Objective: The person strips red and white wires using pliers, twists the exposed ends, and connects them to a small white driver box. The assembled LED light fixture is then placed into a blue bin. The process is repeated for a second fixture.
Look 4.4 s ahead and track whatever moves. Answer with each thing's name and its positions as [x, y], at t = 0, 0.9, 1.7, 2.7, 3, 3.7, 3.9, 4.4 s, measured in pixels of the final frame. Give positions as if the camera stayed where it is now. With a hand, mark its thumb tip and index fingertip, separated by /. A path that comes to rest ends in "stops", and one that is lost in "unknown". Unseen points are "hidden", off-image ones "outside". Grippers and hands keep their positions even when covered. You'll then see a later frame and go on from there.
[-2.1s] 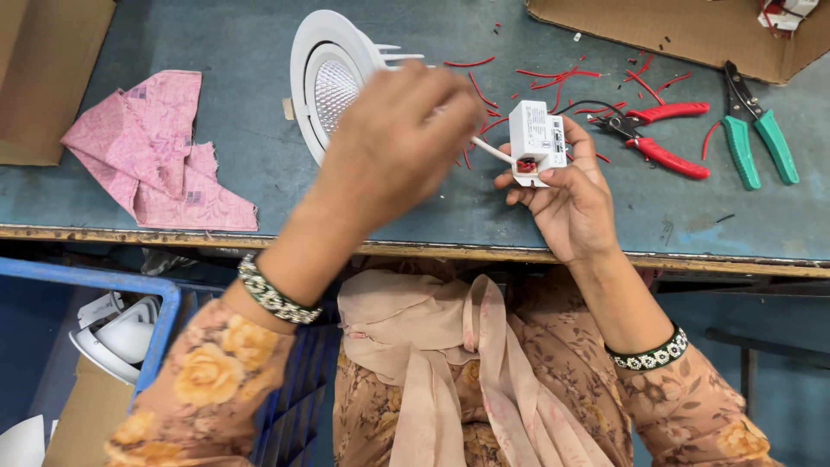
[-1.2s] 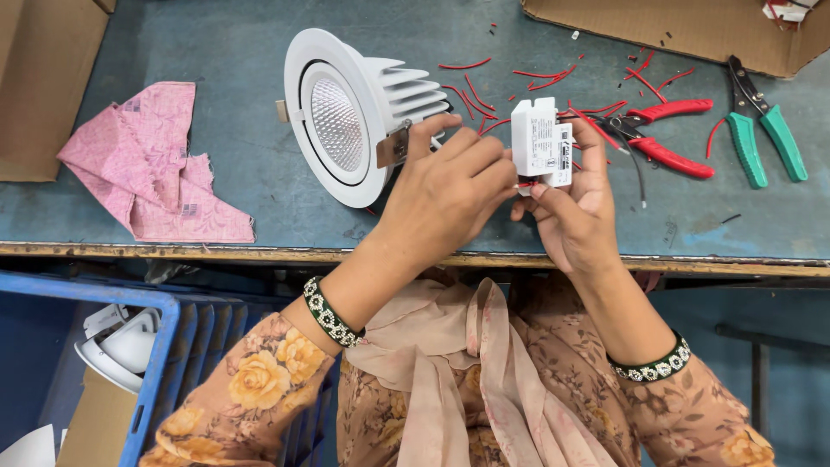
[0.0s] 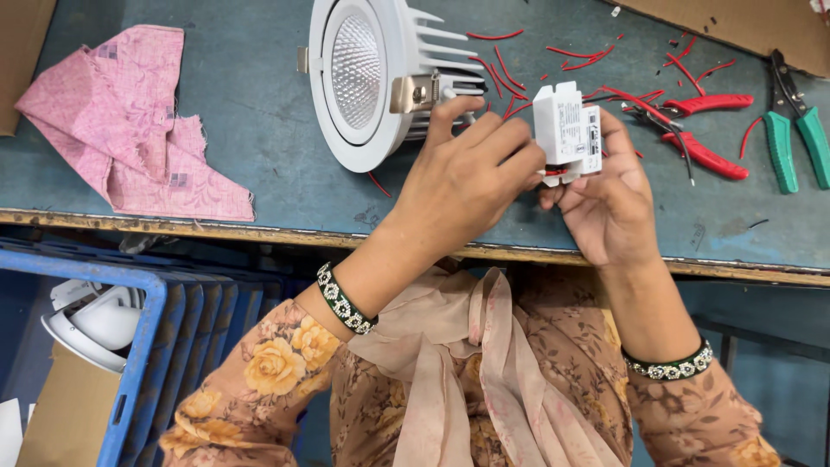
small white driver box: [567, 132] [575, 126] [590, 124] [621, 130] [600, 133] [583, 162] stops
left hand: [537, 176]/[531, 162] [539, 181]/[532, 170] [558, 183]/[555, 182] [534, 172]/[558, 159] [500, 182]/[547, 145] [521, 211]/[525, 157] [511, 208]/[516, 169] [503, 210]/[508, 181]
right hand: [580, 179]/[586, 109] [560, 177]/[588, 111] [553, 166]/[582, 109] [569, 169]/[586, 107] [581, 160]/[577, 101] [616, 172]/[606, 125] [671, 256]/[656, 228] [500, 336]/[497, 314]

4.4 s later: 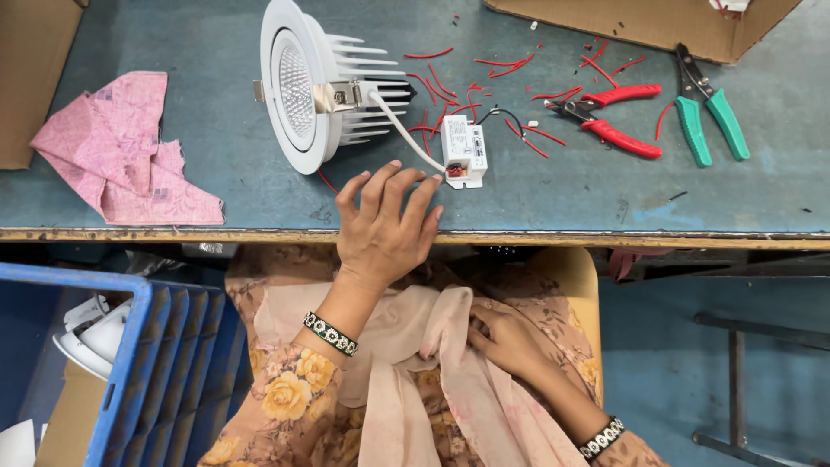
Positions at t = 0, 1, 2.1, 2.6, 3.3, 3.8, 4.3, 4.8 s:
white LED downlight with finned heat sink: [319, 86] [319, 86] outside outside outside outside stops
small white driver box: [464, 149] [464, 149] outside outside hidden hidden hidden hidden
left hand: [436, 205]/[434, 178] [294, 38]/outside outside outside [68, 310]/[27, 320] outside outside outside
right hand: [469, 334]/[467, 314] [479, 280]/[473, 269] [447, 263]/[446, 262] [372, 316]/[372, 315] [348, 319]/[351, 316] [351, 322]/[353, 317] [380, 316]/[380, 309] [423, 303]/[419, 299]

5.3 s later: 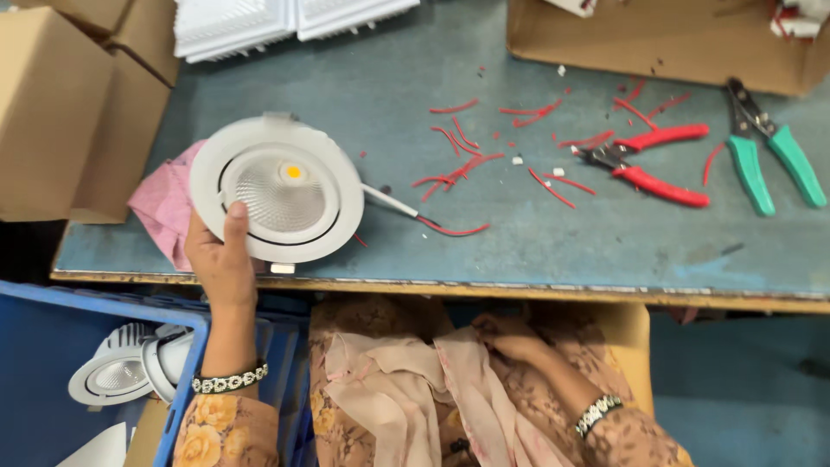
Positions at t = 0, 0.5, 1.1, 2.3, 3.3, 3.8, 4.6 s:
white LED downlight with finned heat sink: [278, 189] [269, 196] [272, 187] [265, 178] [274, 171] stops
red-handled wire cutters: [643, 160] [643, 160] [643, 160] [656, 134] [479, 188] [480, 193] [478, 175]
left hand: [231, 204]/[226, 187] [204, 213]/[169, 198] [409, 232]/[413, 218] [417, 178]/[410, 166] [410, 178]/[414, 167] [415, 181]/[417, 171] [408, 166]/[409, 163]
right hand: [475, 333]/[473, 326] [469, 329]/[468, 318] [478, 326]/[478, 314] [647, 160]/[684, 91] [451, 218]/[477, 158] [450, 221]/[477, 171] [465, 184]/[479, 187]

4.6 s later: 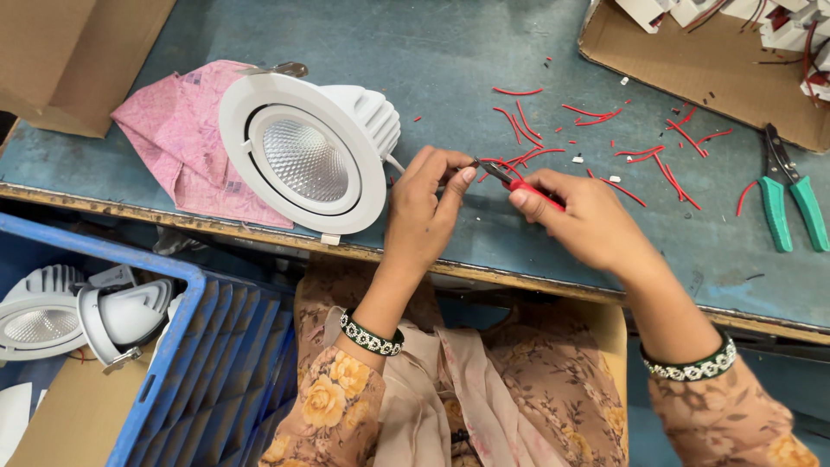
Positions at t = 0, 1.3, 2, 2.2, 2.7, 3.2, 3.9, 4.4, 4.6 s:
white LED downlight with finned heat sink: [309, 149] [301, 142] [378, 130] [386, 118] [384, 144] [378, 124] [378, 138] [387, 144] [387, 140]
red-handled wire cutters: [521, 188] [679, 144] [672, 152] stops
left hand: [470, 169]/[468, 165] [478, 175]/[472, 167] [532, 151]/[537, 145] [553, 184]/[555, 172] [550, 209]/[542, 194] [535, 203]/[531, 190] [530, 205]/[530, 193] [530, 205]/[529, 195] [529, 206]/[525, 196]
right hand: [517, 196]/[521, 200] [656, 152]/[694, 126] [587, 195]/[591, 172] [595, 189]/[597, 171] [559, 202]/[563, 194] [551, 204]/[562, 182] [550, 195]/[554, 194] stops

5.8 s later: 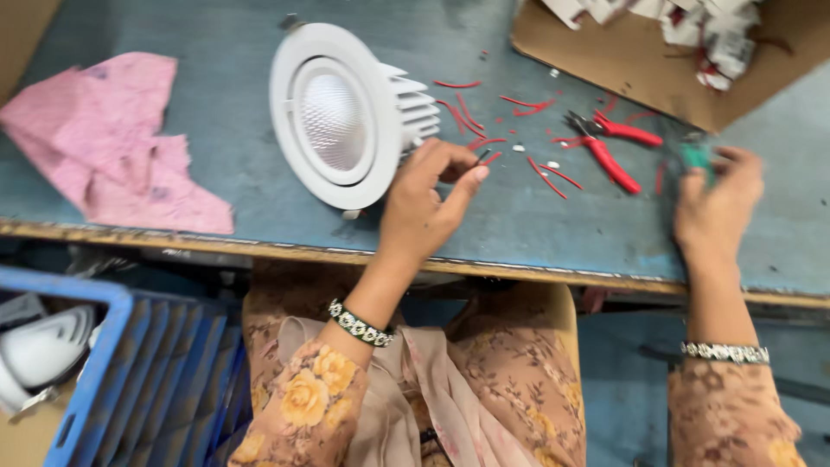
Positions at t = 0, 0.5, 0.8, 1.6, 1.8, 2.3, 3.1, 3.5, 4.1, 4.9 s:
white LED downlight with finned heat sink: [344, 117] [346, 110] [349, 108] [355, 106] [355, 105] [356, 105] [355, 106] [354, 106] [354, 112] [357, 129]
green-handled wire stripper: [691, 156] [657, 145] [657, 158] [527, 178] [526, 179] [529, 192] [533, 201] [520, 210] [573, 160] [567, 165]
left hand: [481, 171]/[472, 165] [475, 168]/[470, 157] [474, 167]/[467, 159] [477, 176]/[474, 171] [477, 179]/[474, 170] [476, 176]/[473, 172] [485, 178]/[471, 176] [475, 178]/[472, 171] [505, 197]/[501, 186] [505, 205]/[504, 188]
right hand: [700, 180]/[722, 161] [686, 163]/[637, 189] [599, 183]/[607, 145] [545, 207]/[527, 167] [545, 210]/[528, 173] [524, 208]/[538, 199] [517, 214]/[544, 211] [505, 242]/[505, 243] [543, 194]/[532, 186] [522, 204]/[525, 195]

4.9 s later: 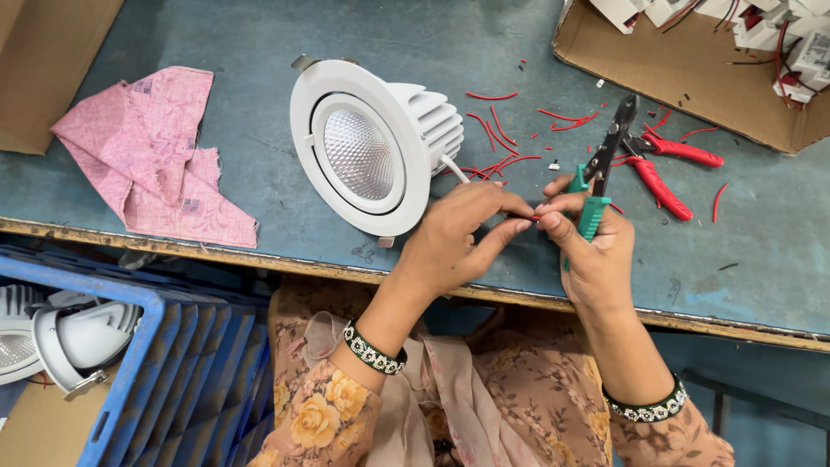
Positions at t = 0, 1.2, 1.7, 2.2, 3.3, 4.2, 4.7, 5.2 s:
green-handled wire stripper: [597, 182] [576, 197] [566, 204] [562, 207] [559, 218] [547, 225] [761, 169] [758, 190]
left hand: [524, 226]/[524, 208] [508, 206]/[505, 191] [505, 204]/[502, 192] [504, 205]/[501, 193] [502, 200]/[501, 193] [492, 200]/[508, 195] [484, 194]/[498, 198] [496, 203]/[500, 197]
right hand: [545, 221]/[549, 211] [593, 218]/[577, 190] [586, 222]/[571, 195] [583, 224]/[567, 199] [556, 222]/[570, 193] [537, 243]/[536, 216] [734, 187]/[767, 169] [601, 208]/[605, 179]

